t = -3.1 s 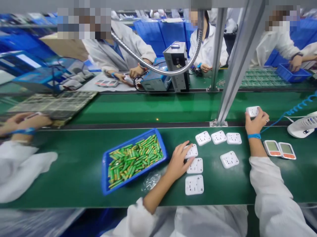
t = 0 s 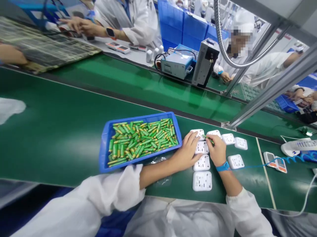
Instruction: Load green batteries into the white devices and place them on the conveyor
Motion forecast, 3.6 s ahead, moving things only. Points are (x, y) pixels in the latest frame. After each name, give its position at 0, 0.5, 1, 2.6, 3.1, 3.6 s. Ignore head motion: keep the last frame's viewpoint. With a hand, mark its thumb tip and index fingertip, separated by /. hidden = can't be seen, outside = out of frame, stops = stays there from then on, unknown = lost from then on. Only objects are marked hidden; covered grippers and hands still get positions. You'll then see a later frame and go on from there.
small bunch of green batteries: (210, 140) (202, 133) (205, 137) hidden hidden hidden
small bunch of green batteries: hidden hidden hidden hidden (158, 131) (171, 137)
right hand: (207, 139)/(204, 137) (203, 138)/(197, 136) (206, 140)/(201, 134) (181, 135)/(174, 131) (163, 136)/(157, 136) (169, 142)/(169, 139)

